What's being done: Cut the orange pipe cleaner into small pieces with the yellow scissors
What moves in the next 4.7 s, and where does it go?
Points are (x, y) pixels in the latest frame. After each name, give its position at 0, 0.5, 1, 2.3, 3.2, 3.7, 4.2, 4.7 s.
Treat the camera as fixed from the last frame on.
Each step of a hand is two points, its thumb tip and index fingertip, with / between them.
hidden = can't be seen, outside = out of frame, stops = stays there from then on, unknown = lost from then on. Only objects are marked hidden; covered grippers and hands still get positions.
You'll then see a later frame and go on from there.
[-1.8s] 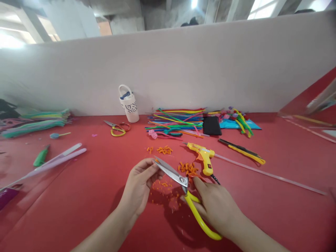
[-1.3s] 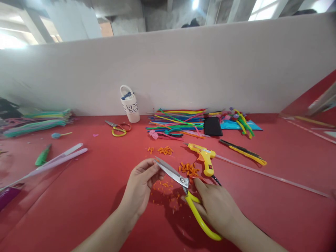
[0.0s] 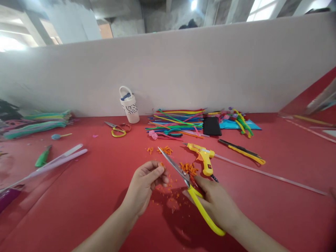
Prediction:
large yellow-handled scissors: (190, 188) (199, 185) (192, 190) (189, 197) (189, 193) (201, 182) (195, 186) (186, 194)
small orange pipe cleaner piece: (160, 165) (185, 194) (183, 193) (157, 164) (156, 164) (187, 198) (183, 192) (156, 162)
left hand: (162, 168)/(164, 171) (187, 198)/(190, 202) (187, 197)/(186, 198) (160, 168)/(160, 171) (160, 166)/(160, 171) (187, 199)/(187, 203) (185, 194)/(185, 197) (160, 166)/(160, 168)
right hand: (188, 189)/(196, 195) (187, 191)/(189, 195) (186, 194)/(196, 198) (184, 201)/(196, 201) (184, 197)/(199, 199) (188, 192)/(188, 197) (187, 192)/(198, 198) (182, 200)/(193, 199)

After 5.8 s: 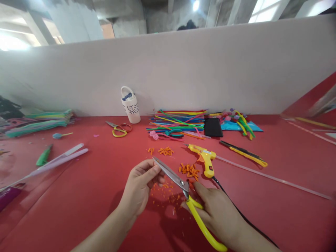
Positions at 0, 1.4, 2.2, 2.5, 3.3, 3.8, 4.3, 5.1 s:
large yellow-handled scissors: (187, 197) (189, 190) (186, 194) (186, 195) (187, 195) (189, 192) (194, 191) (204, 188)
small orange pipe cleaner piece: (156, 163) (160, 163) (156, 163) (156, 163) (157, 162) (160, 164) (185, 193) (189, 198)
left hand: (160, 166)/(161, 170) (161, 167)/(161, 169) (158, 167)/(157, 169) (158, 167)/(158, 169) (160, 166)/(162, 171) (161, 167)/(162, 172) (186, 194)/(184, 198) (188, 197)/(192, 205)

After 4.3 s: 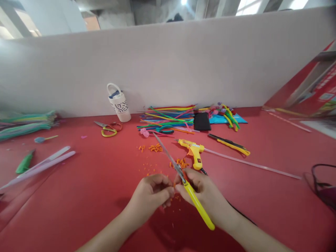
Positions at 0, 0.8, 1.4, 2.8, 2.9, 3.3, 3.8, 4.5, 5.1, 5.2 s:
large yellow-handled scissors: (182, 184) (191, 181) (179, 187) (176, 189) (176, 189) (182, 183) (187, 179) (177, 190) stops
small orange pipe cleaner piece: (173, 187) (177, 191) (152, 164) (144, 162) (144, 162) (156, 170) (176, 189) (148, 163) (145, 163) (145, 163)
left hand: (174, 188)/(173, 192) (176, 190)/(179, 198) (153, 168)/(152, 171) (145, 165)/(146, 166) (145, 165)/(146, 167) (156, 171)/(155, 174) (176, 193)/(177, 195) (149, 167)/(147, 169) stops

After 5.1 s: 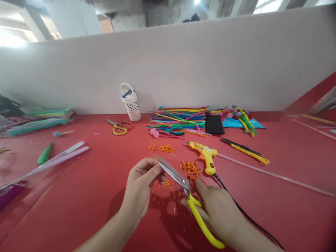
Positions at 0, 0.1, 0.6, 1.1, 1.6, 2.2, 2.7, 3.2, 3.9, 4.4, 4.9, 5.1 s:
large yellow-handled scissors: (188, 195) (188, 194) (188, 194) (188, 193) (199, 190) (211, 165) (215, 158) (208, 166) (203, 172) (201, 179) stops
small orange pipe cleaner piece: (159, 163) (159, 163) (158, 163) (158, 162) (171, 174) hidden hidden hidden hidden hidden hidden hidden
small orange pipe cleaner piece: (150, 148) (150, 148) (150, 148) (150, 148) (150, 148) (150, 148) (150, 148) (151, 148) (161, 152) (165, 168) (161, 173) (165, 181)
left hand: (160, 166)/(159, 169) (160, 166)/(159, 168) (159, 166)/(159, 168) (159, 165)/(157, 168) (170, 177)/(170, 178) (183, 189)/(183, 200) (165, 174)/(167, 176) (148, 151)/(149, 152) (156, 157)/(160, 154) (165, 173)/(168, 166) (162, 174)/(161, 171) (160, 169)/(169, 167)
right hand: (186, 197)/(196, 198) (186, 198)/(196, 198) (184, 198)/(196, 198) (183, 197)/(197, 198) (190, 192)/(195, 197) (204, 171)/(209, 176) (209, 163)/(212, 170) (204, 170)/(213, 176) (198, 176)/(205, 180) (196, 185)/(205, 187) stops

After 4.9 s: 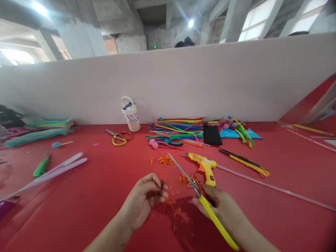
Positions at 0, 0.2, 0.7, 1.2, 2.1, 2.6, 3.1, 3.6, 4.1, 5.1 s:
large yellow-handled scissors: (201, 196) (200, 196) (203, 199) (203, 202) (195, 209) (198, 207) (195, 204) (194, 213) (192, 214) (194, 208)
small orange pipe cleaner piece: (161, 188) (164, 196) (174, 218) (172, 195) (173, 190) (177, 193) (159, 177) stops
left hand: (161, 189)/(161, 185) (159, 183)/(168, 180) (166, 218)/(174, 222) (172, 198)/(175, 196) (177, 195)/(174, 195) (180, 198)/(177, 194) (161, 180)/(161, 183) stops
right hand: (194, 201)/(205, 204) (195, 200)/(206, 204) (197, 200)/(202, 203) (196, 200)/(204, 205) (189, 212)/(196, 215) (190, 212)/(198, 215) (189, 208)/(199, 207) (190, 210)/(200, 211) (187, 213)/(198, 214) (187, 210)/(202, 215)

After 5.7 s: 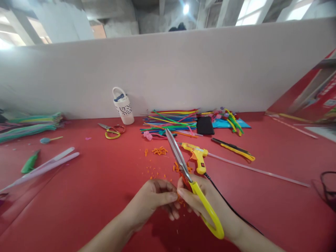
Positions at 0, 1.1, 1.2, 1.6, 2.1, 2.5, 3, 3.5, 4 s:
large yellow-handled scissors: (191, 183) (183, 197) (183, 198) (183, 199) (183, 199) (185, 190) (191, 182) (187, 186) (180, 193)
small orange pipe cleaner piece: (178, 197) (151, 164) (151, 164) (149, 164) (149, 164) (155, 168) (179, 197) (169, 183) (147, 162)
left hand: (178, 196)/(180, 200) (152, 169)/(154, 173) (152, 169)/(153, 172) (152, 169)/(153, 174) (152, 168)/(152, 174) (157, 172)/(156, 176) (180, 196)/(180, 200) (171, 185)/(169, 187) (150, 167)/(150, 170)
right hand: (178, 189)/(182, 195) (178, 200)/(189, 199) (176, 201)/(189, 201) (175, 202)/(187, 202) (176, 201)/(187, 202) (177, 193)/(190, 198) (178, 189)/(182, 196) (179, 191)/(192, 196) (173, 199)/(185, 193)

